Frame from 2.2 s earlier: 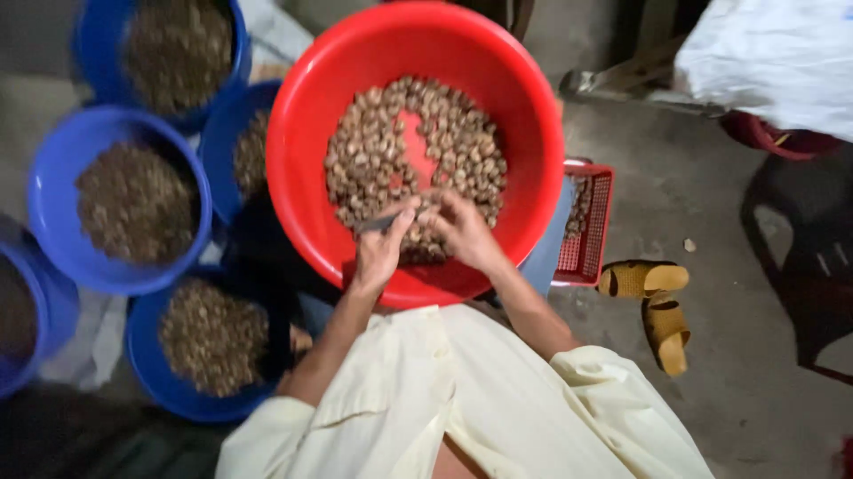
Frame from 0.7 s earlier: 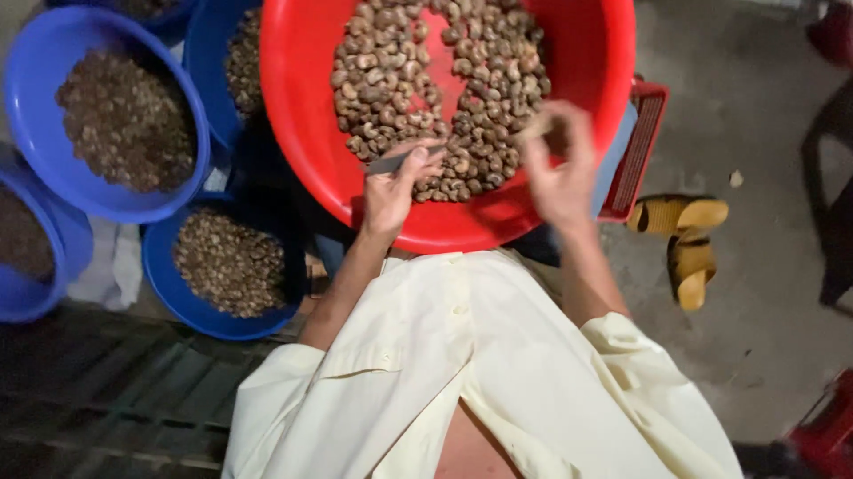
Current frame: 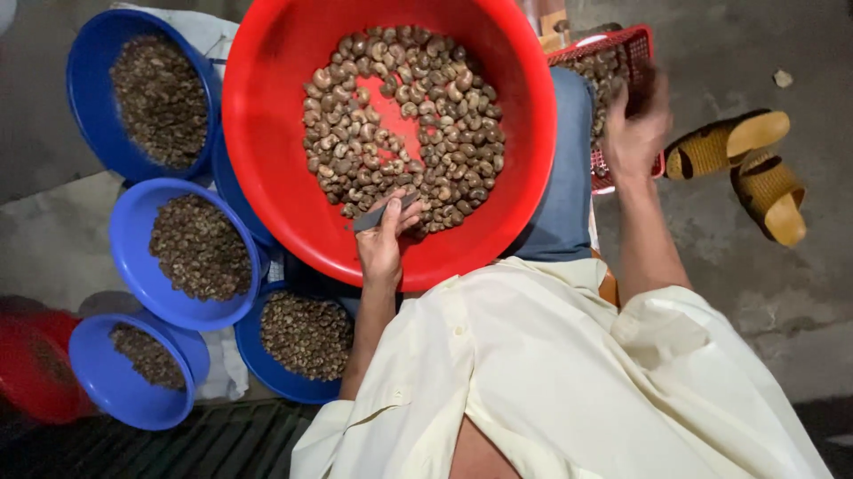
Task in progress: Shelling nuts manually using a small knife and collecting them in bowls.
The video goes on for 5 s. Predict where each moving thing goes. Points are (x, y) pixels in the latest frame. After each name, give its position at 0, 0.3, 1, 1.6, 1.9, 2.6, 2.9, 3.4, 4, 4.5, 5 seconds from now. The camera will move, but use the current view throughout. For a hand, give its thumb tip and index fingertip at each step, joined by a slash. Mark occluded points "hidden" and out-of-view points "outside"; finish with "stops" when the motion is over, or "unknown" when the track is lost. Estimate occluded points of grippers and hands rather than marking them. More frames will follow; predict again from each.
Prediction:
small gray knife: (381, 214) (387, 208) (380, 199) (375, 206) (375, 208) (374, 207) (370, 211) (367, 213) (364, 211) (368, 206) (374, 206)
brown cashew nut: hidden hidden hidden (409, 179) (404, 183) (408, 185) (403, 187) (407, 180) (412, 178) (539, 103) hidden
left hand: (395, 205)/(401, 193) (404, 199)/(410, 187) (389, 192)/(399, 179) (393, 192)/(397, 182) (390, 194)/(397, 182) (393, 194)/(398, 181) (386, 198)/(390, 183) stops
right hand: (616, 84)/(630, 65) (462, 92)/(458, 64) (440, 127)/(450, 112) (410, 191)/(406, 167) (405, 198)/(401, 172) (411, 197)/(406, 175) (406, 194)/(403, 178) (418, 182)/(413, 164) (419, 183)/(415, 167) (538, 98)/(542, 85) (606, 91)/(613, 76)

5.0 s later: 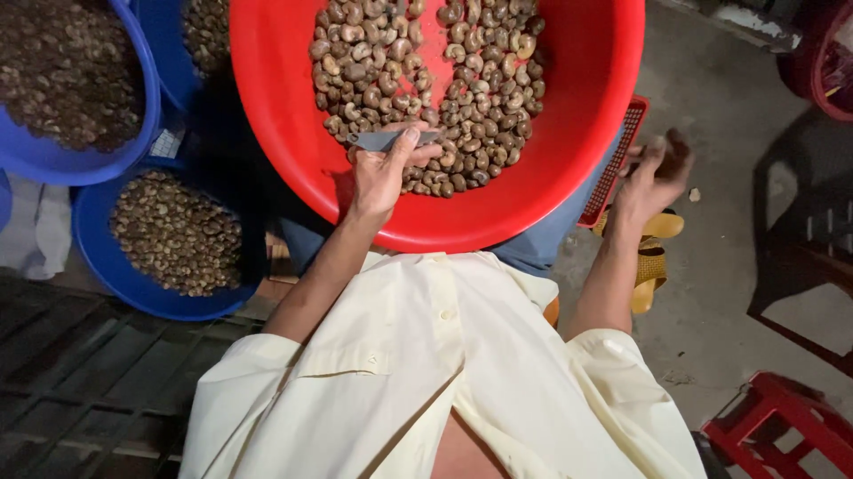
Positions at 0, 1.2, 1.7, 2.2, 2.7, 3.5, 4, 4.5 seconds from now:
small gray knife: (392, 138) (408, 144) (403, 147) (396, 147) (390, 144) (381, 137) (387, 141) (389, 144)
brown cashew nut: hidden (452, 131) (444, 134) (444, 132) (438, 130) (676, 108) hidden hidden
left hand: (411, 137)/(421, 126) (432, 135)/(442, 123) (425, 139)/(436, 128) (423, 138)/(432, 127) (416, 134)/(429, 125) (400, 131)/(411, 117) (406, 136)/(419, 125) (409, 139)/(422, 128)
right hand: (663, 140)/(669, 128) (460, 134)/(454, 113) (434, 147)/(442, 122) (433, 147)/(445, 122) (435, 141)/(448, 120) (677, 110)/(694, 104) (632, 103)/(645, 87) (508, 80)/(504, 57)

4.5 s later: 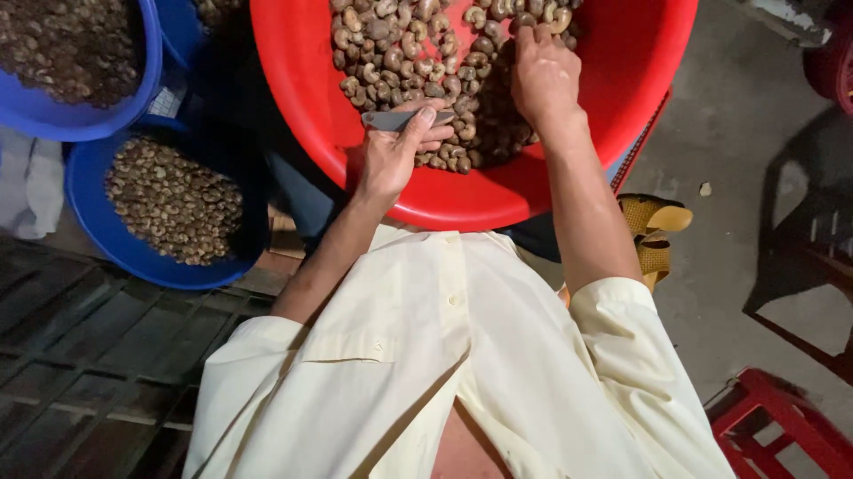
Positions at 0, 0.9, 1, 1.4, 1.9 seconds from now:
left hand: (426, 115)/(439, 104) (439, 121)/(450, 100) (438, 117)/(451, 96) (439, 119)/(452, 100) (446, 116)/(460, 107)
right hand: (529, 56)/(528, 30) (474, 121)/(471, 92) (475, 121)/(473, 92) (471, 127)/(471, 94) (460, 134)/(470, 102)

